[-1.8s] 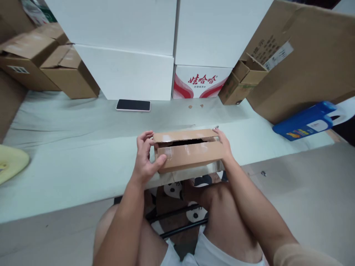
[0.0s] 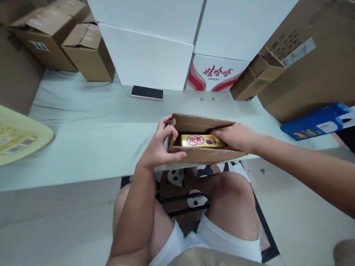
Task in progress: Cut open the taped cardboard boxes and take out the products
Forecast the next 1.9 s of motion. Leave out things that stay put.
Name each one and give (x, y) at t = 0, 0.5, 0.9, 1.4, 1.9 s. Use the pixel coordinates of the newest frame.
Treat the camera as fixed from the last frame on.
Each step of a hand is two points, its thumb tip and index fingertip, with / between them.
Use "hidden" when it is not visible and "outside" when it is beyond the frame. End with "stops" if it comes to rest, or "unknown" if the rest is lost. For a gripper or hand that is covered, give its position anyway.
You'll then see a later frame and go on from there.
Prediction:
narrow brown cardboard box: (202, 140) (165, 122) (108, 107) stops
yellow cream puff snack box: (201, 141) (300, 43) (212, 108) (202, 102) (214, 108)
left hand: (187, 153)/(173, 142) (150, 133)/(129, 133) unknown
right hand: (219, 143)/(213, 137) (287, 90)/(282, 81) (214, 124)/(212, 124) (204, 116)/(204, 113) (220, 122)/(222, 119)

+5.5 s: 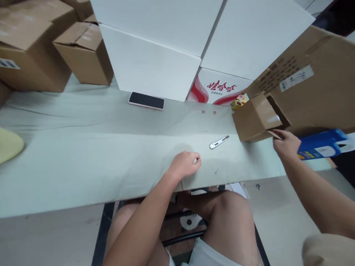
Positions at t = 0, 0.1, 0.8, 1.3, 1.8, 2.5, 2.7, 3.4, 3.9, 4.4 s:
narrow brown cardboard box: (258, 118) (257, 114) (254, 103) (251, 99) stops
white utility knife: (219, 142) (219, 142) (219, 142) (217, 145) (174, 118) (81, 66) (89, 75) (226, 179) (261, 164) (267, 159)
brown cardboard box with three tape strips: (86, 53) (86, 53) (86, 53) (86, 53) (86, 53) (84, 60) (84, 66) (149, 143) (196, 151) (208, 160)
left hand: (197, 161)/(198, 166) (198, 160)/(199, 165) (200, 157)/(200, 162) (198, 157)/(199, 162) (170, 155)/(175, 157) (152, 148)/(154, 152) (138, 141)/(142, 146) (94, 128)/(97, 132) (172, 146)/(172, 133) (196, 157)/(184, 144)
right hand: (274, 137)/(271, 131) (270, 128)/(285, 120) (244, 118)/(244, 119) (223, 144)/(218, 139) (166, 122)/(165, 123) (80, 71)/(81, 60) (88, 82)/(78, 69) (231, 170)/(226, 167) (310, 151)/(263, 157) (254, 153)/(252, 153)

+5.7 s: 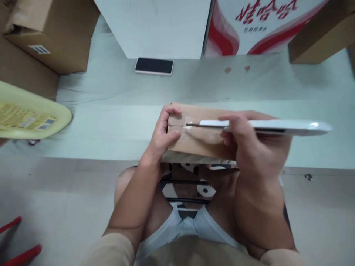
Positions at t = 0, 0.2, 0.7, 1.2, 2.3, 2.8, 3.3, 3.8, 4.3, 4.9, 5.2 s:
white utility knife: (261, 127) (223, 129) (233, 127) (225, 125) (354, 150) (271, 139) (259, 135) (251, 124) (254, 128) (270, 129) (273, 132)
brown cardboard box with three tape strips: (201, 133) (202, 132) (205, 132) (203, 132) (210, 144) (206, 142) (198, 142) (194, 141) (197, 142) stops
left hand: (179, 137)/(175, 115) (179, 134)/(174, 115) (178, 135)/(175, 117) (178, 133)/(174, 117) (168, 137)/(174, 118) (178, 145)/(178, 130) (174, 150)/(178, 134) (176, 148)/(178, 132) (175, 151)/(179, 133) (174, 150)/(179, 133) (177, 149)/(180, 130)
right hand: (223, 117)/(214, 124) (211, 119)/(203, 128) (213, 117)/(206, 126) (208, 118)/(203, 127) outside/(309, 133) (234, 125)/(220, 137) (221, 126)/(210, 138) (212, 121)/(209, 132) (223, 126)/(217, 137) (240, 129)/(230, 138) (257, 128)/(238, 136)

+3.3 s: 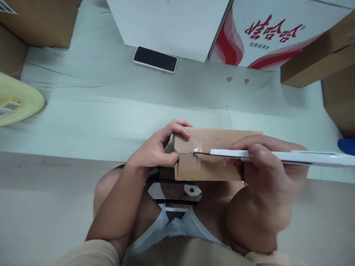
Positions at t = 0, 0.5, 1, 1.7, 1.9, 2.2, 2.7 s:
white utility knife: (277, 156) (267, 142) (268, 146) (285, 150) (291, 155) (294, 163) outside
brown cardboard box with three tape strips: (214, 154) (210, 153) (213, 154) (213, 155) (214, 155) (219, 153) (228, 154)
left hand: (181, 157)/(187, 140) (182, 155)/(187, 138) (181, 157)/(188, 139) (179, 156)/(189, 140) (183, 156)/(190, 137) (189, 148)/(188, 132) (183, 125)/(169, 128)
right hand: (246, 143)/(228, 153) (230, 134)/(225, 145) (239, 140)/(233, 151) (255, 145)/(247, 154) (277, 150)/(260, 156) (276, 156)/(260, 159) outside/(354, 149)

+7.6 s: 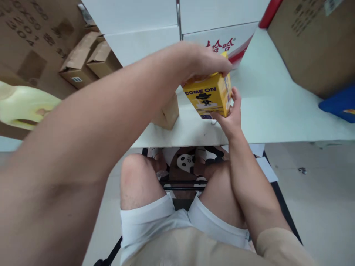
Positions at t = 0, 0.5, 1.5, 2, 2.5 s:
brown cardboard box with three tape strips: (168, 112) (168, 112) (168, 112) (168, 112) (139, 97)
yellow cartoon figure product box: (210, 92) (230, 93) (255, 93) (247, 52) (195, 51)

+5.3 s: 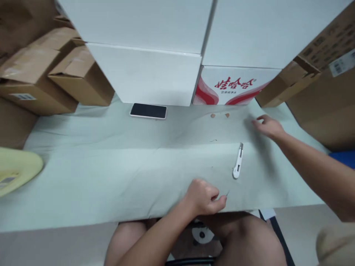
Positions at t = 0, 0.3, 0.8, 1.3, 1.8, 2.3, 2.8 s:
white utility knife: (238, 161) (236, 163) (113, 109) (74, 95) (183, 166) (259, 173) (266, 162)
brown cardboard box with two tape strips: (83, 76) (83, 76) (83, 76) (73, 82) (53, 170) (192, 173) (213, 180)
left hand: (222, 198)/(210, 203) (224, 209)/(211, 210) (185, 192)/(168, 204) (176, 187)/(169, 194) (33, 193)/(27, 181) (159, 172)/(159, 153) (182, 191)/(171, 171)
right hand: (250, 120)/(256, 120) (229, 163)/(233, 152) (103, 117)/(111, 119) (83, 99)/(78, 82) (157, 156)/(153, 147) (230, 162)/(229, 162) (270, 162)/(258, 165)

